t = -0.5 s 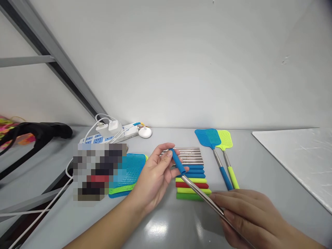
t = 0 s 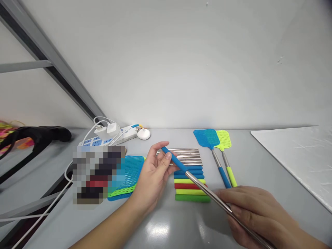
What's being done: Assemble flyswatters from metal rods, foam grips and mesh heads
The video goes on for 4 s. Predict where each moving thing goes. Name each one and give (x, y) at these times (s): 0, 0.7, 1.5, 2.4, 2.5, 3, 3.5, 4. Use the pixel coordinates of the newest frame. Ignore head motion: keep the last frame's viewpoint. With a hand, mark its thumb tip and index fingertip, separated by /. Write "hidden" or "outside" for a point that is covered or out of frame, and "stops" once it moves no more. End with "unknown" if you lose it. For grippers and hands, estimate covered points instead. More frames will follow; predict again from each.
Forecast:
blue foam grip: (175, 160) (176, 163) (199, 181) (224, 180) (225, 181) hidden hidden hidden
metal rod: (224, 206) (243, 202) (228, 170) (231, 162) (232, 162) (234, 152) (239, 159) (239, 165)
left hand: (172, 152)/(169, 144) (173, 154)/(172, 159) (194, 190)/(201, 180) (201, 182)/(210, 173) (209, 175)/(218, 165) (255, 158)/(262, 178) (251, 160)/(271, 177) (250, 167)/(264, 183)
right hand: (230, 212)/(221, 214) (236, 203)/(231, 199) (230, 163)/(232, 172) (226, 166)/(226, 174) (226, 167)/(225, 175) (228, 171)/(225, 178) (230, 174)/(221, 175) (230, 178)/(220, 181)

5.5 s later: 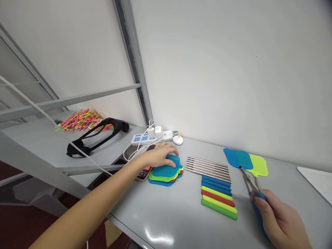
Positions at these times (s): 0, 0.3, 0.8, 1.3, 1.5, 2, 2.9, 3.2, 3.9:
blue foam grip: (261, 199) (261, 199) (266, 198) (280, 187) (277, 190) (262, 199) (270, 198) (272, 202) (269, 213)
metal rod: (252, 185) (252, 185) (252, 181) (274, 166) (273, 167) (243, 183) (251, 189) (249, 190) (246, 192)
blue mesh swatter head: (167, 165) (168, 169) (204, 181) (234, 173) (229, 173) (194, 153) (200, 159) (199, 159) (206, 149)
left hand: (177, 167)/(179, 157) (180, 161)/(179, 155) (220, 166)/(216, 163) (212, 151)/(220, 152) (237, 186)/(241, 188) (205, 153)/(211, 162) (222, 166)/(219, 186) (221, 166)/(219, 188) (220, 161)/(220, 170)
right hand: (254, 200)/(252, 203) (257, 201)/(252, 204) (254, 195)/(246, 189) (264, 179)/(261, 191) (262, 182)/(258, 195) (251, 196)/(244, 197) (264, 200)/(255, 189) (262, 202)/(254, 203) (255, 194)/(256, 217)

